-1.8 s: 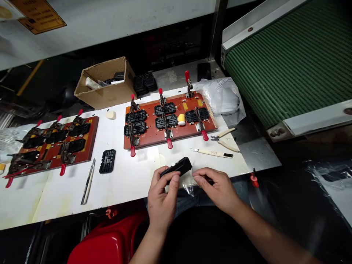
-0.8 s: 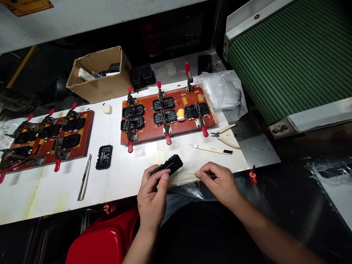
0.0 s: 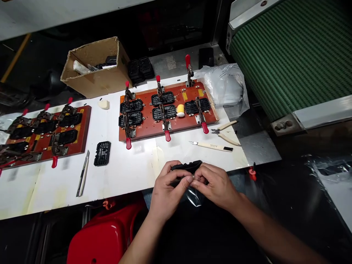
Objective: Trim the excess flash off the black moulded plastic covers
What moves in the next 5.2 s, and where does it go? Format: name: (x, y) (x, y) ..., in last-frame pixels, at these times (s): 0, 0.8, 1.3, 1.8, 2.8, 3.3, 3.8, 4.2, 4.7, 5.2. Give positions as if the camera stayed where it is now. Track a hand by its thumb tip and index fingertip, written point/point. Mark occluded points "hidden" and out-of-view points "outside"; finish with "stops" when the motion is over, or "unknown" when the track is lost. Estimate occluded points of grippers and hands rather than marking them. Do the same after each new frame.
black moulded plastic cover: (186, 167) (180, 162) (182, 163) (186, 166) (186, 162) (188, 165) (181, 172) (178, 171) stops
small clear plastic bag: (193, 194) (186, 183) (188, 184) (189, 189) (187, 182) (191, 195) (188, 196) (185, 192) (188, 190) (188, 190)
left hand: (190, 177)/(192, 176) (179, 169)/(181, 171) (181, 171)/(184, 170) (183, 172)/(188, 174) (183, 176)/(189, 166) (184, 180)/(188, 168) (186, 183)/(185, 176) (176, 178)/(180, 177) (185, 181)/(184, 175) (179, 176)/(181, 178)
right hand: (191, 181)/(198, 183) (196, 177)/(195, 178) (196, 177)/(193, 177) (194, 183)/(190, 180) (192, 176)/(190, 182) (191, 181)/(190, 183) (186, 179)/(187, 180) (190, 174)/(189, 179) (189, 179)/(192, 179) (194, 176)/(194, 180)

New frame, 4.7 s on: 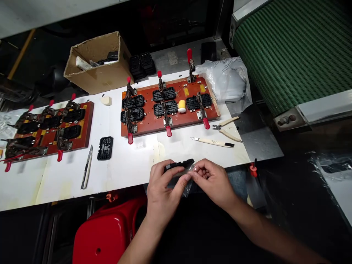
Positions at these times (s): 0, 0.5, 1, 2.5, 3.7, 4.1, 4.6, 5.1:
black moulded plastic cover: (179, 165) (180, 164) (179, 165) (168, 153) (158, 168) (170, 171) (176, 168) (178, 155)
small clear plastic bag: (188, 184) (188, 184) (188, 178) (184, 167) (184, 152) (177, 150) (185, 156) (177, 145)
left hand: (185, 176)/(184, 169) (179, 170)/(181, 172) (182, 174)/(183, 174) (171, 164)/(172, 163) (156, 169)/(145, 154) (167, 173)/(161, 168) (177, 171)/(169, 167) (172, 164)/(165, 159)
right hand: (189, 173)/(193, 174) (194, 170)/(194, 175) (187, 176)/(188, 177) (195, 162)/(195, 159) (196, 150)/(196, 153) (194, 162)/(188, 159) (185, 170)/(178, 168) (187, 167)/(185, 166)

